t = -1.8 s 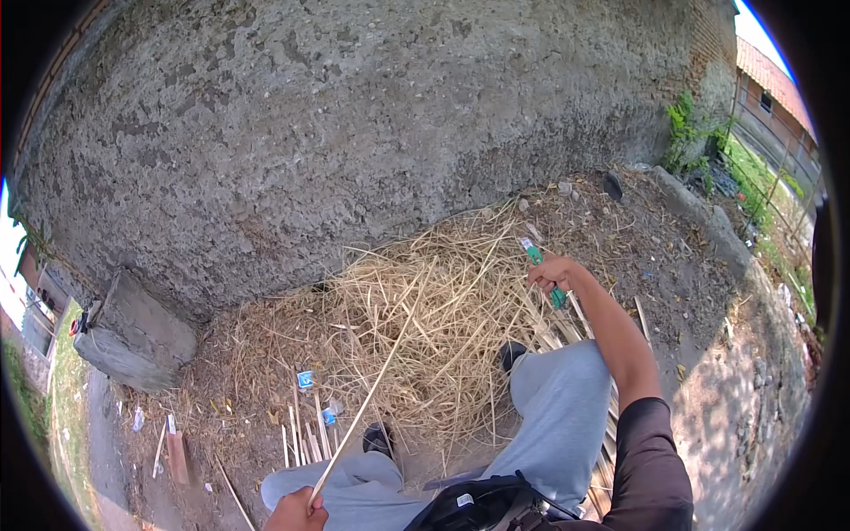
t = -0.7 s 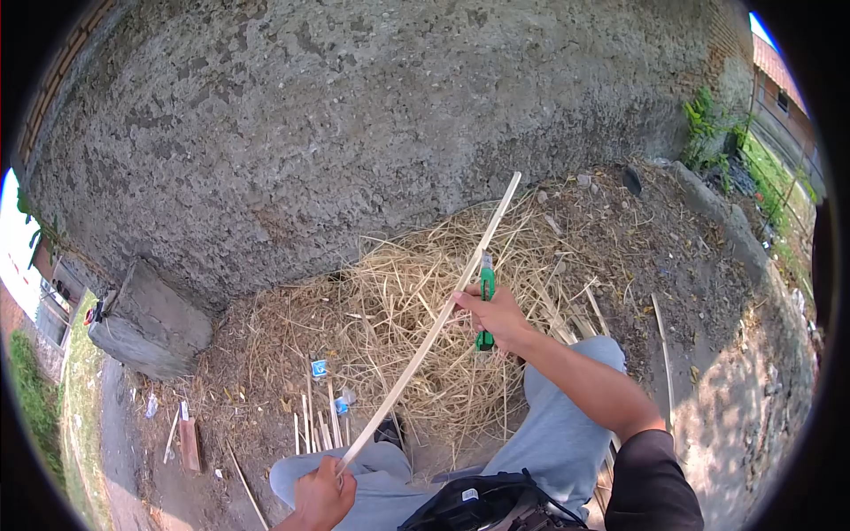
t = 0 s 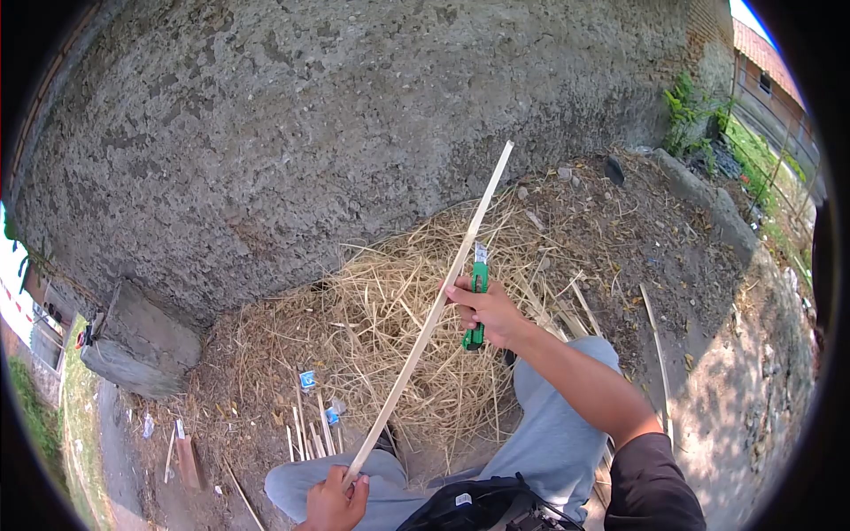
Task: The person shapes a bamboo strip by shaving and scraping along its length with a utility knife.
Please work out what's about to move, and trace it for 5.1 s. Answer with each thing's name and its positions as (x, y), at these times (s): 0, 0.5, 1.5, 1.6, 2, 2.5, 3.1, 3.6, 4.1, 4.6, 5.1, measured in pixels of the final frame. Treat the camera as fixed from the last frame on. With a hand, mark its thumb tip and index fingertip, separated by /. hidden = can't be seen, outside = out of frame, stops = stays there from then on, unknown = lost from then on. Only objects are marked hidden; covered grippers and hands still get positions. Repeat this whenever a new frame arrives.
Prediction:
long bamboo strip: (438, 308) (437, 304) (442, 299) (442, 298) (383, 318) (394, 323) (372, 343) (381, 334) (386, 325) stops
green utility knife: (477, 297) (474, 299) (477, 296) (480, 292) (439, 308) (406, 356) (399, 368) stops
left hand: (364, 482)/(352, 473) (363, 476)/(355, 475) (363, 471)/(355, 463) (360, 461)/(354, 456) (369, 389)/(382, 402) (386, 377)/(393, 388) (367, 384)/(384, 397) (375, 383)/(391, 398) (382, 388)/(393, 393) (372, 391)/(386, 396) (376, 391)/(388, 401)
right hand: (449, 289)/(443, 294) (447, 291)/(437, 291) (451, 288)/(440, 289) (453, 281)/(445, 282) (435, 309)/(430, 300) (403, 363)/(410, 355) (395, 376)/(399, 367) (399, 377)/(403, 368) stops

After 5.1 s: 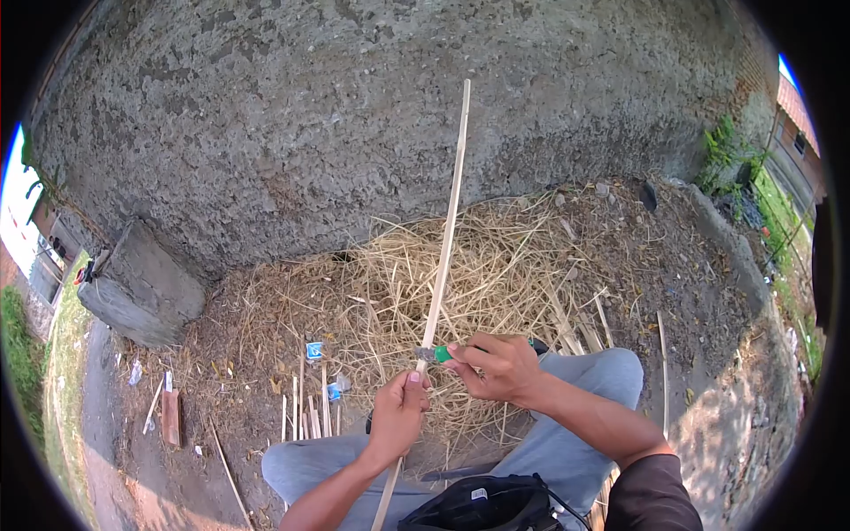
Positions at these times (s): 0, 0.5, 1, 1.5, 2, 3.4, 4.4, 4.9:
long bamboo strip: (436, 304) (463, 311) (458, 313) (465, 339) (467, 357) (468, 323) (432, 321) (439, 322)
green utility knife: (454, 354) (489, 300) (492, 275) (514, 266) (534, 251) (499, 289) (446, 399) (458, 344)
left hand: (418, 375)/(428, 388) (436, 394)/(446, 409) (419, 420)/(425, 434) (390, 490)/(397, 505) (382, 512)/(390, 519) (418, 462)/(415, 474) (390, 453)/(387, 463) (402, 471)/(392, 473)
right hand: (453, 365)/(456, 352) (486, 304)/(491, 295) (491, 278)/(496, 273) (513, 264)/(514, 260) (526, 249)/(529, 259) (485, 304)/(489, 292) (432, 409)/(434, 387) (452, 353)/(457, 337)

